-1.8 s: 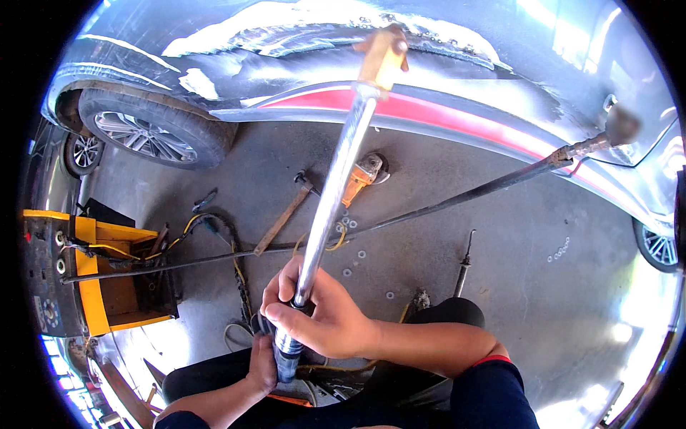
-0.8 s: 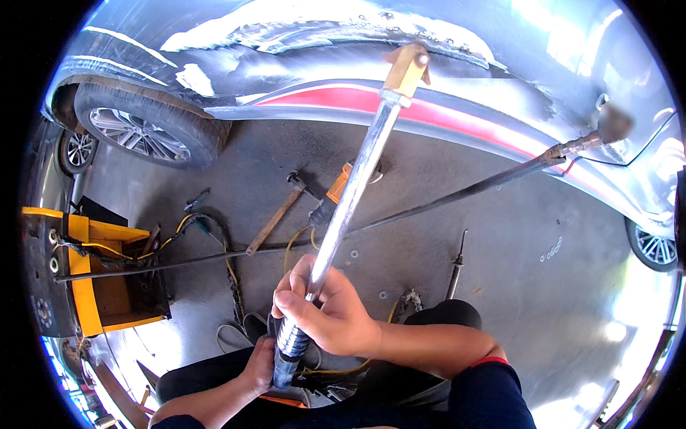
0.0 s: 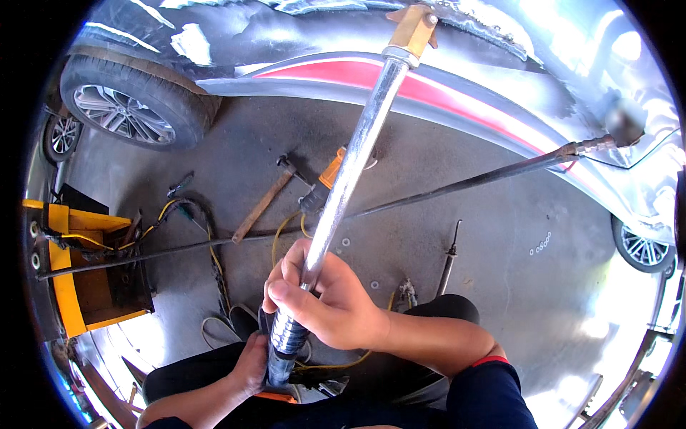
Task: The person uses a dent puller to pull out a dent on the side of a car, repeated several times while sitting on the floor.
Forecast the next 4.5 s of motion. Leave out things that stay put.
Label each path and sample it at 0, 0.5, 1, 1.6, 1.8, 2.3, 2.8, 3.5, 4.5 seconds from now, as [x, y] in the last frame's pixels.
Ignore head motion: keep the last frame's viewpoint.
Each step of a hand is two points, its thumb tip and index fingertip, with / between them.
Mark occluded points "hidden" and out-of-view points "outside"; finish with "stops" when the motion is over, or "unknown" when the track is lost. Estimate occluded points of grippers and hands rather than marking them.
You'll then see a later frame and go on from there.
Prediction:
chrome slide-hammer dent puller: [342, 191] [339, 186] [336, 187] [337, 187] [317, 221] [325, 192] [326, 190] [330, 191] [337, 200]
right hand: [278, 293]/[296, 291] [278, 292]/[292, 290] [275, 293]/[291, 292] [308, 178]/[287, 153] [252, 325]/[253, 314] [257, 298]/[263, 290] [258, 294]/[264, 289] [262, 286]/[255, 273] [264, 297]/[261, 296]

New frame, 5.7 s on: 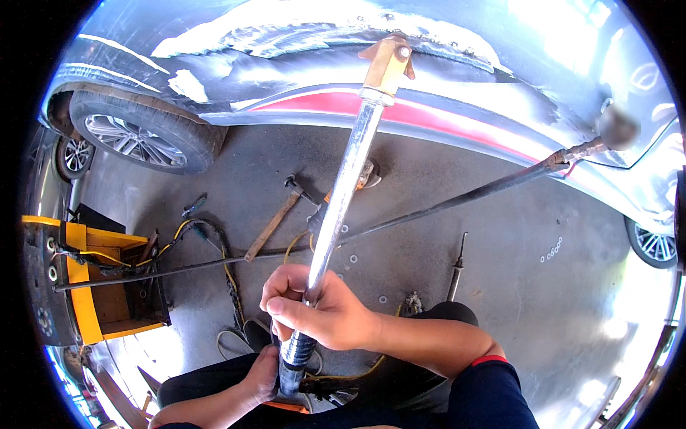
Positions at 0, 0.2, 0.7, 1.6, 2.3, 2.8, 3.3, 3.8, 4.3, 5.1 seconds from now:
chrome slide-hammer dent puller: [338, 212] [335, 212] [334, 211] [333, 225] [333, 212] [323, 209] [321, 213] [323, 210] [335, 211] [323, 206]
left hand: [287, 349]/[302, 349] [286, 349]/[301, 350] [287, 348]/[301, 349] [270, 348]/[291, 351] [277, 350]/[291, 348] [272, 345]/[287, 345] [262, 345]/[284, 346] [269, 339]/[288, 341] [235, 326]/[258, 320] [274, 342]/[292, 344]
right hand: [272, 309]/[270, 311] [270, 311]/[269, 313] [268, 310]/[266, 312] [275, 310]/[265, 289] [260, 310]/[259, 310] [257, 301]/[253, 306] [262, 274]/[251, 268] [266, 298]/[260, 279] [259, 306]/[257, 262] [258, 311]/[258, 299]

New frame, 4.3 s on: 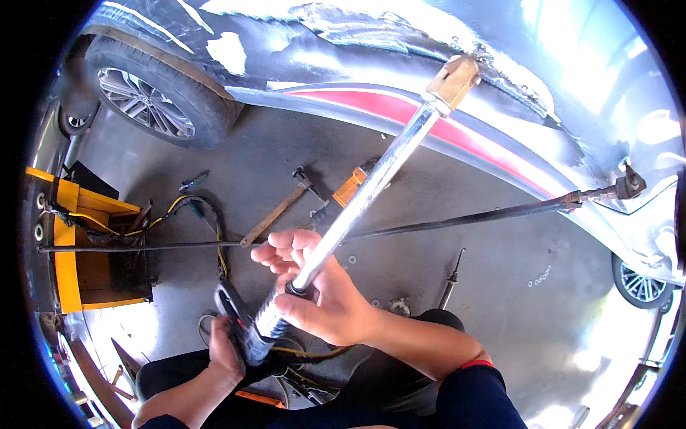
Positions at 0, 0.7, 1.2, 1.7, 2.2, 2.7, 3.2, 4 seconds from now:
chrome slide-hammer dent puller: [354, 211] [343, 204] [343, 205] [339, 205] [343, 207] [332, 233] [342, 208] [344, 212]
left hand: [228, 314]/[251, 310] [267, 335]/[285, 339] [267, 334]/[284, 340] [270, 337]/[286, 341] [260, 340]/[279, 346] [257, 343]/[275, 344] [267, 342]/[283, 343] [265, 341]/[284, 350]
right hand: [277, 302]/[279, 254] [277, 307]/[279, 295] [279, 307]/[282, 297] [279, 307]/[282, 297] [280, 238]/[276, 210] [252, 317]/[254, 309] [263, 297]/[267, 295] [273, 278]/[272, 250]

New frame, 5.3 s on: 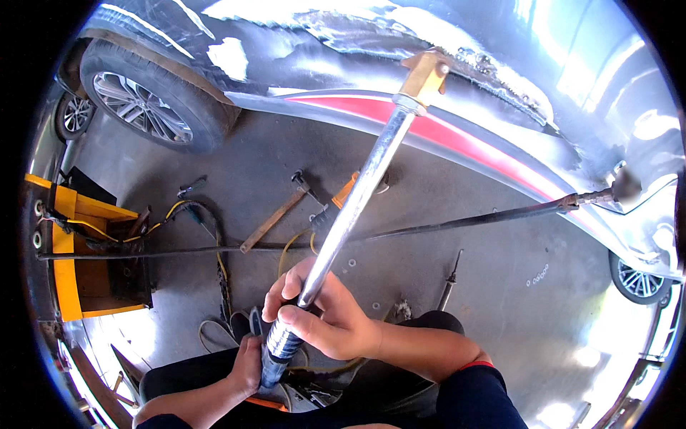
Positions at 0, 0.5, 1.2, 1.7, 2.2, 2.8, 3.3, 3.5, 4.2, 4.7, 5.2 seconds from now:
chrome slide-hammer dent puller: [349, 214] [334, 211] [332, 213] [327, 219] [330, 226] [317, 219] [323, 231] [319, 231] [323, 231] [337, 231] [334, 233]
left hand: [272, 340]/[288, 343] [281, 348]/[294, 348] [280, 349]/[290, 353] [261, 341]/[280, 352] [244, 347]/[272, 353] [212, 343]/[225, 335] [261, 352]/[279, 357] [260, 352]/[280, 356] stops
right hand: [287, 321]/[286, 293] [282, 322]/[280, 296] [281, 321]/[282, 298] [266, 257]/[264, 242] [255, 291]/[245, 258] [246, 291]/[252, 233] [270, 298]/[276, 279] [269, 293]/[276, 276] [273, 288]/[278, 279] [292, 235]/[277, 200] [283, 266]/[269, 235]

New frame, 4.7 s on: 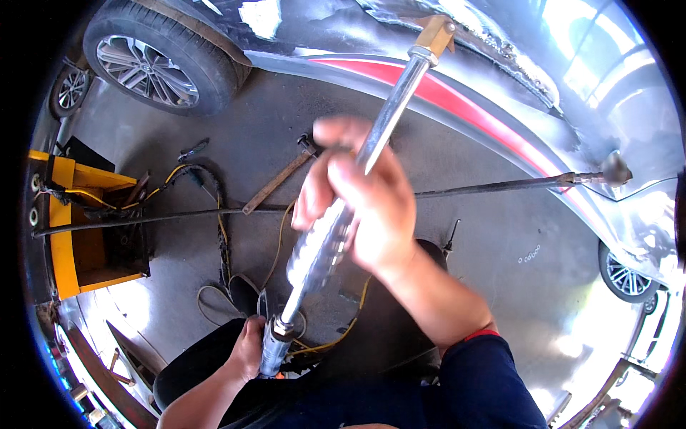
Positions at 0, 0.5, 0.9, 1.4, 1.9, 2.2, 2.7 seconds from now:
chrome slide-hammer dent puller: [354, 188] [351, 190] [334, 174] [336, 190] [339, 187] [340, 186] [334, 185]
left hand: [261, 317]/[280, 323] [260, 312]/[283, 321] [230, 296]/[245, 293] [272, 315]/[287, 318] [273, 314]/[290, 320] [273, 314]/[289, 322] [256, 306]/[280, 318]
right hand: [331, 178]/[313, 147] [318, 208]/[303, 180] [278, 236]/[288, 184] [295, 260]/[303, 228] [296, 249]/[309, 223] [298, 245]/[305, 220] [315, 149]/[294, 128]

